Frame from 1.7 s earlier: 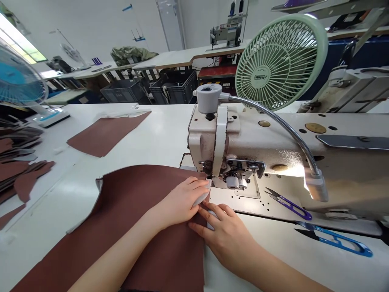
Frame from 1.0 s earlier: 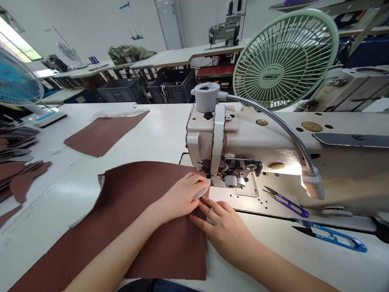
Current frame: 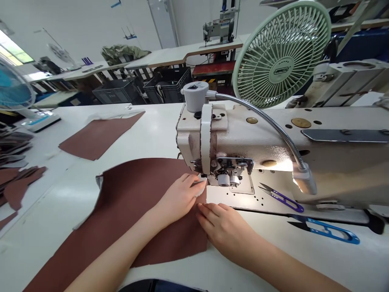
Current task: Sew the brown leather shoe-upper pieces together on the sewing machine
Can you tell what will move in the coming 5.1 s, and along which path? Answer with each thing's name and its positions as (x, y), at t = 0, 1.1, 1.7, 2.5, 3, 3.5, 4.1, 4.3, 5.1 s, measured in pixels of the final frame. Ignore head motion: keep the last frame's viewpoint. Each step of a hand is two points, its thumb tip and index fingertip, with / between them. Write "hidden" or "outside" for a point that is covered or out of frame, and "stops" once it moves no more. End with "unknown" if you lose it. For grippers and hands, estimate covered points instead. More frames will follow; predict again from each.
large curved brown leather piece: (131, 203) (133, 185) (138, 174) (143, 168) (141, 165) (139, 162) (140, 158) (142, 155) (149, 147)
left hand: (191, 192)/(203, 188) (192, 178)/(201, 183) (195, 179)/(198, 184) (196, 181)/(198, 186) (197, 181)/(199, 185) (197, 180)/(197, 189) (194, 186)/(204, 186) (194, 185)/(205, 184) (196, 181)/(197, 185)
right hand: (206, 226)/(198, 216) (207, 217)/(196, 207) (208, 208)/(195, 194) (197, 215)/(195, 193) (189, 219)/(191, 193) (183, 217)/(188, 194) (182, 211)/(188, 198) (182, 207)/(187, 194) (181, 200)/(186, 187)

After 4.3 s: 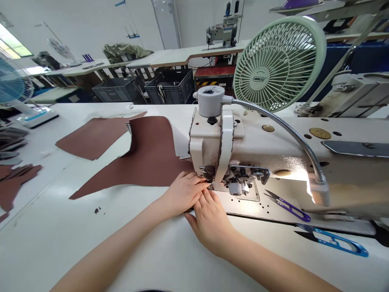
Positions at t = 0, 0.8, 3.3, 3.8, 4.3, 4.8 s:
large curved brown leather piece: (145, 157) (152, 149) hidden hidden hidden hidden
wide brown leather panel: (92, 137) (92, 137) hidden hidden (158, 212) (148, 237)
small grey-backed leather strip: (9, 189) (9, 189) (9, 189) (14, 187) (12, 200) (177, 195)
left hand: (198, 189)/(208, 188) (199, 185)/(201, 189) outside (14, 195)/(13, 194) (6, 184)/(1, 180) (189, 203)/(197, 195)

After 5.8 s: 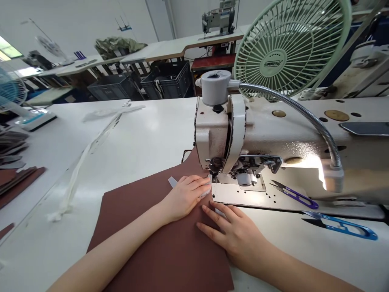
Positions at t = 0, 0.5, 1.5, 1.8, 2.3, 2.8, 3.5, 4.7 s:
wide brown leather panel: (159, 231) (164, 227) (163, 228) (164, 223) (161, 208) (161, 196) (158, 181) (165, 164)
small grey-backed leather strip: (190, 189) (193, 187) (196, 186) (202, 188) (208, 179) (212, 176) (171, 130) (167, 132)
left hand: (201, 193)/(211, 188) (206, 191)/(214, 186) (205, 189)/(213, 186) (202, 186)/(213, 187) (205, 178)/(212, 181) (206, 176)/(211, 178) (207, 183)/(209, 187) (206, 180)/(205, 189)
right hand: (213, 238)/(199, 223) (218, 234)/(203, 220) (218, 259)/(213, 239) (220, 249)/(213, 232) (217, 234)/(209, 220) (219, 224)/(207, 207) (214, 212)/(205, 193) (196, 219)/(195, 198)

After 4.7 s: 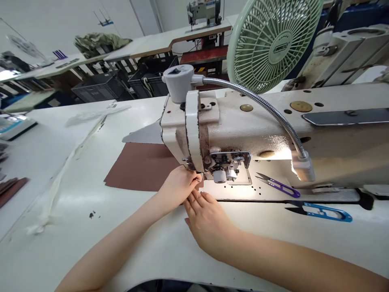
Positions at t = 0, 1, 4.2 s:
left hand: (192, 179)/(191, 188) (192, 181)/(195, 188) outside
right hand: (183, 219)/(182, 197) (183, 201)/(187, 194) (184, 241)/(159, 237)

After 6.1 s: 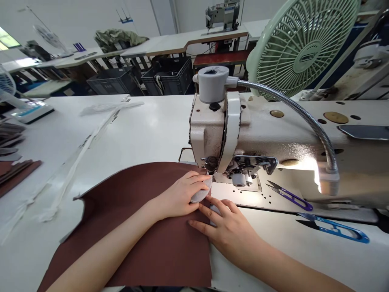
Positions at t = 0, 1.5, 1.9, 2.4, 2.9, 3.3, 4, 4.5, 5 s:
large curved brown leather piece: (134, 219) (136, 203) (137, 197) (137, 187) (136, 176) (138, 171) (138, 165) (144, 158) (144, 158)
small grey-backed leather strip: (201, 194) (205, 187) (207, 183) (207, 178) (208, 175) (209, 177) stops
left hand: (198, 199)/(207, 195) (198, 186)/(209, 183) (200, 182)/(208, 185) (197, 175)/(206, 182) (203, 173)/(207, 177) (205, 181)/(205, 182) (201, 180)/(203, 187) (201, 177)/(201, 185) (202, 177)/(202, 187)
right hand: (204, 228)/(190, 221) (213, 222)/(204, 212) (215, 222)/(206, 214) (212, 218)/(204, 207) (209, 210)/(200, 197) (210, 207)/(200, 190) (205, 206)/(200, 189) (196, 215)/(195, 194) (192, 210)/(193, 191)

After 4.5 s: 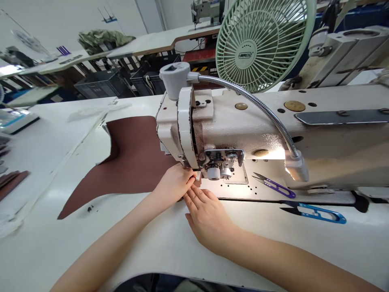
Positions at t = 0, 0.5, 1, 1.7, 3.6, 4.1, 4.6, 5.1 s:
large curved brown leather piece: (128, 161) (129, 160) (128, 158) (137, 150) (186, 92) (186, 92) hidden hidden
white cloth tie strip: (97, 109) (97, 109) (97, 109) (97, 109) (84, 110) (116, 128) (101, 249) outside
white cloth tie strip: (53, 177) (53, 177) (53, 177) (53, 177) (53, 177) (53, 177) (51, 198) (159, 260)
left hand: (188, 175)/(189, 183) (190, 175)/(190, 184) (188, 179)/(197, 181) (191, 177)/(194, 178) (109, 109)/(99, 103) (117, 135)/(119, 130) outside outside
right hand: (184, 212)/(183, 192) (181, 208)/(182, 189) (180, 204)/(184, 190) (180, 198)/(183, 184) unknown

